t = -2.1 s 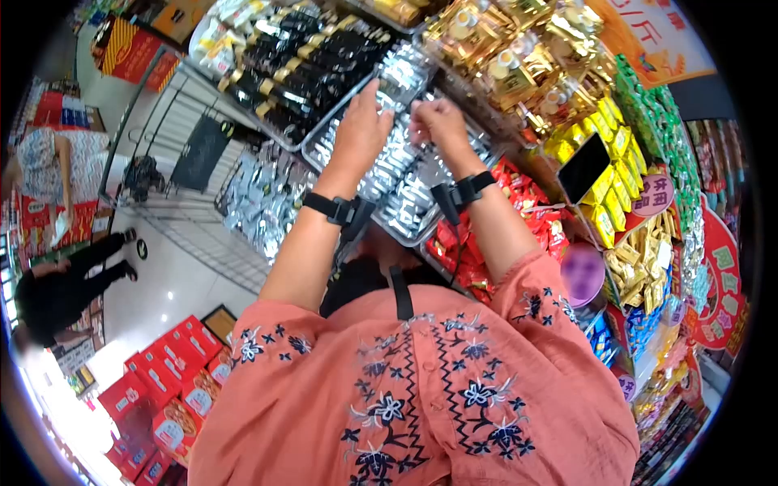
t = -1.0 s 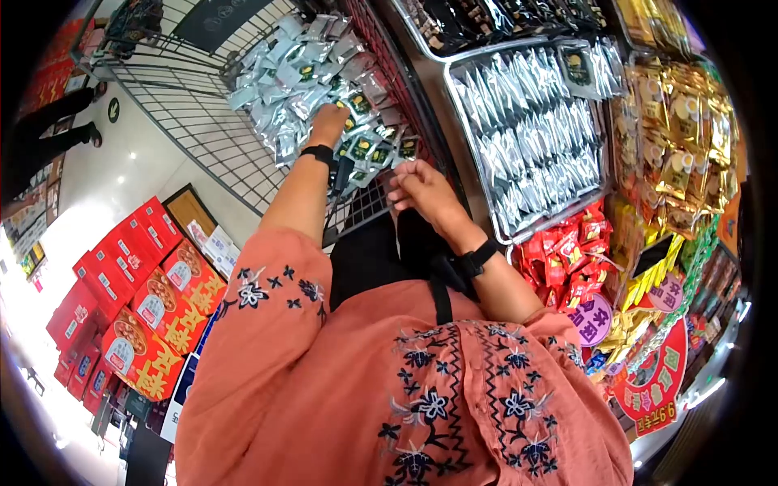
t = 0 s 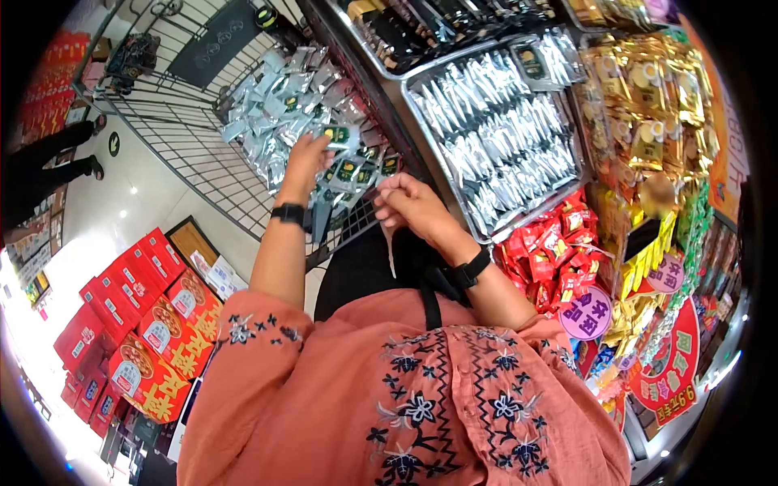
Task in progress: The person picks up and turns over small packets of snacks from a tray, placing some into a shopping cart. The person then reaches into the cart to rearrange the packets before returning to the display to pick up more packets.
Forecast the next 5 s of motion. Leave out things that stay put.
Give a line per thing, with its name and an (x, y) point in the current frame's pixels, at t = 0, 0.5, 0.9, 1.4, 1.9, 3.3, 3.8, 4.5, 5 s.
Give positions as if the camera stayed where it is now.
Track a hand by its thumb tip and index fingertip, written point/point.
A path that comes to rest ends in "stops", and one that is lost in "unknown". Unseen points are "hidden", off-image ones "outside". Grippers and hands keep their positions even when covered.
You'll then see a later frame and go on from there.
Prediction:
silver snack packet with green label: (338, 136) (423, 148) (488, 163) (478, 152) (470, 136) (470, 137) (470, 137) hidden hidden
silver snack packet with green label: hidden hidden hidden hidden hidden hidden (349, 159) (428, 177) (462, 170)
left hand: (326, 137)/(326, 135) (420, 174)/(429, 155) (470, 174)/(467, 165) (436, 156)/(432, 151) (325, 140)/(324, 146) (353, 161)/(332, 151) (348, 164)/(346, 165) (412, 201)/(414, 175) (456, 171)/(447, 163)
right hand: (384, 191)/(380, 191) (466, 168)/(452, 161) (522, 174)/(508, 174) (506, 161)/(492, 151) (490, 144)/(483, 133) (501, 160)/(492, 150) (515, 174)/(506, 162) (458, 194)/(445, 177) (488, 189)/(479, 179)

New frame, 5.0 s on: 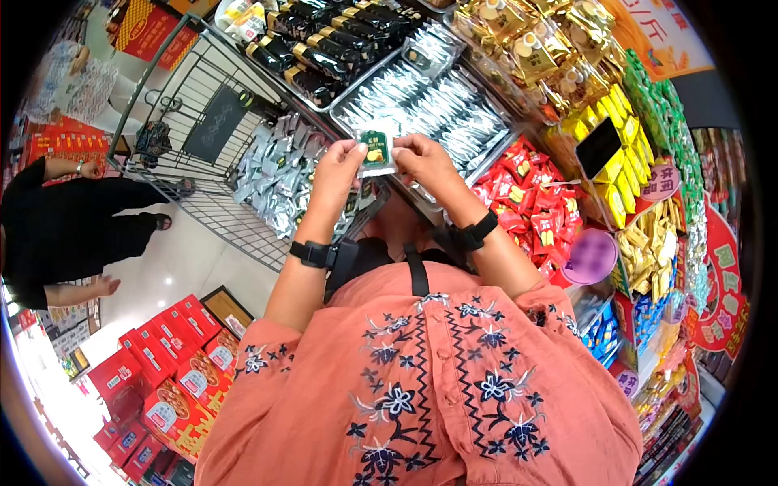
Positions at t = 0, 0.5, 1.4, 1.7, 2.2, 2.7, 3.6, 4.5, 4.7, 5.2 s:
silver snack packet with green label: (376, 148) (389, 133) (388, 127) (388, 127) (388, 127) (388, 127) (388, 127) (388, 127) hidden hidden
silver snack packet with green label: hidden hidden hidden hidden (332, 202) (313, 161) (363, 172) (376, 149) (385, 132) (388, 128)
left hand: (363, 146)/(365, 148) (381, 128)/(367, 129) (335, 204)/(325, 208) (340, 210)/(324, 206) (334, 203)/(328, 209) (306, 169)/(310, 171) (342, 164)/(344, 161) (373, 155)/(373, 159) (381, 134)/(376, 137) (381, 131)/(365, 132)
right hand: (395, 151)/(392, 150) (406, 141)/(405, 135) (377, 149)/(371, 149) (373, 147)/(368, 149) (368, 154)/(362, 157) (360, 159)/(355, 157) (398, 149)/(386, 152) (420, 146)/(411, 143) (423, 141)/(415, 136) (418, 143)/(408, 136)

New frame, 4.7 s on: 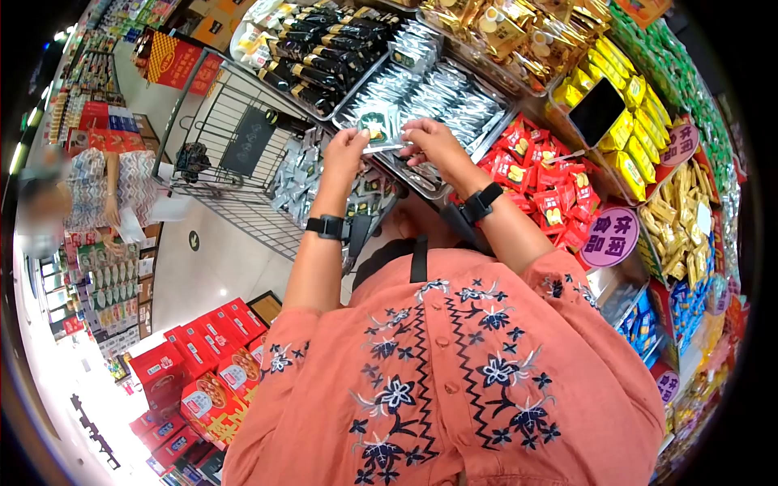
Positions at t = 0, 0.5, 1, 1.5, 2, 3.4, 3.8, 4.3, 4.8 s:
silver snack packet with green label: hidden hidden hidden hidden hidden (362, 149) (360, 139) (376, 124) (381, 125)
left hand: (366, 131)/(366, 135) (375, 130)/(363, 133) (312, 141)/(311, 147) (337, 204)/(333, 206) (354, 212)/(347, 213) (350, 156)/(354, 152) (349, 143)/(351, 143) (368, 125)/(366, 129) (372, 123)/(365, 128)
right hand: (406, 132)/(402, 129) (403, 134)/(397, 130) (403, 123)/(395, 122) (352, 188)/(351, 192) (350, 192)/(350, 195) (379, 153)/(377, 157) (389, 149)/(385, 151) (409, 129)/(408, 126) (395, 122)/(399, 128)

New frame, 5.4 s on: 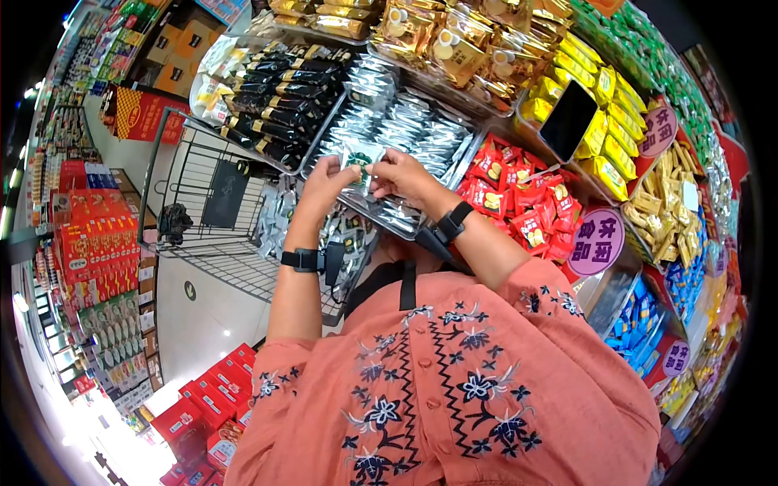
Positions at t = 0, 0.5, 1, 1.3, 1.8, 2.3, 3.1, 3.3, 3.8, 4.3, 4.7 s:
silver snack packet with green label: (359, 168) (371, 121) hidden hidden hidden hidden hidden hidden hidden hidden hidden
silver snack packet with green label: hidden hidden hidden hidden hidden hidden hidden hidden hidden (351, 242) (313, 238)
left hand: (356, 166)/(344, 158) (361, 135)/(360, 106) (352, 118)/(369, 92) (347, 113)/(361, 91) (348, 124)/(356, 96) (338, 133)/(330, 109) (305, 244)/(292, 233) (303, 244)/(292, 234) (318, 249)/(315, 251) (353, 245)/(345, 247) (308, 241)/(314, 242)
right hand: (369, 165)/(372, 167) (384, 148)/(384, 141) (384, 136)/(387, 121) (379, 136)/(384, 119) (388, 128)/(388, 121) (371, 125)/(372, 114) (340, 117)/(344, 105) (340, 126)/(341, 116) (311, 223)/(312, 220) (336, 242)/(337, 241) (328, 243)/(328, 243)

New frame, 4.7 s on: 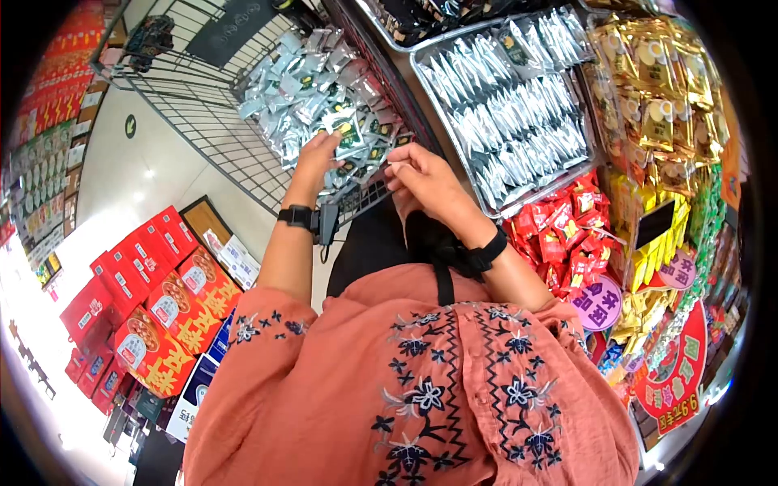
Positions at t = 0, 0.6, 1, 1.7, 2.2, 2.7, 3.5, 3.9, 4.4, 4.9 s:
silver snack packet with green label: (344, 131) (421, 146) (453, 184) (494, 144) (482, 132) (490, 127) (490, 127) (490, 127) (490, 127) hidden
silver snack packet with green label: hidden hidden hidden hidden hidden hidden (339, 133) (403, 134) (428, 158) (478, 130)
left hand: (338, 133)/(342, 137) (415, 158)/(418, 144) (451, 170)/(444, 151) (429, 141)/(423, 137) (330, 137)/(329, 143) (337, 137)/(331, 133) (337, 139)/(331, 138) (403, 183)/(405, 161) (433, 166)/(427, 155) (498, 139)/(485, 131)
right hand: (396, 166)/(389, 162) (459, 174)/(446, 162) (490, 184)/(473, 180) (518, 147)/(510, 138) (506, 129)/(508, 119) (442, 125)/(432, 119) (392, 159)/(385, 154) (440, 141)/(423, 137) (482, 172)/(466, 155) (525, 158)/(516, 146)

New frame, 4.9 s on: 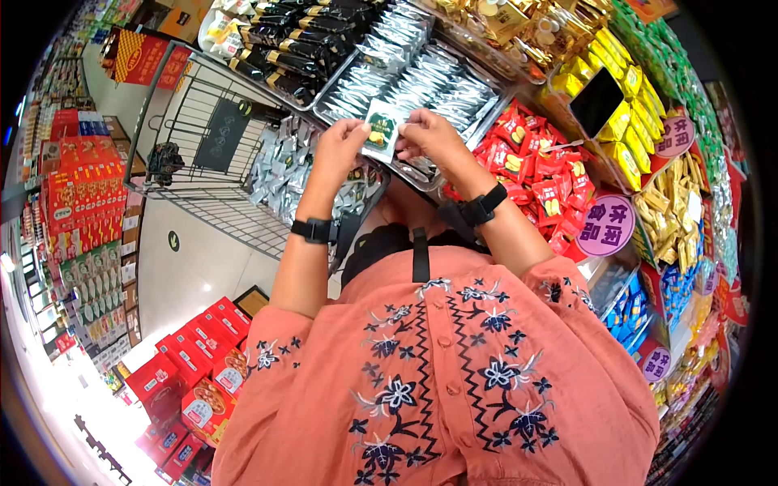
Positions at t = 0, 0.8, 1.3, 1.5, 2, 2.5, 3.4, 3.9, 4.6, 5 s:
silver snack packet with green label: hidden hidden hidden hidden (326, 205) (334, 193) (374, 125) (383, 129) stops
left hand: (368, 126)/(367, 127) (301, 143)/(300, 146) (314, 205)/(310, 202) (321, 211)/(317, 207) (322, 200)/(320, 207) (323, 185)/(329, 189) (357, 129)/(359, 127) (299, 147)/(298, 145) (313, 212)/(311, 206) (313, 191)/(313, 197)
right hand: (401, 126)/(400, 123) (391, 122)/(387, 121) (343, 186)/(343, 188) (339, 183)/(339, 184) (333, 190)/(337, 186) (333, 186)/(336, 186) (379, 128)/(392, 112) (383, 116)/(395, 100) (341, 194)/(343, 196) (339, 194)/(341, 194)

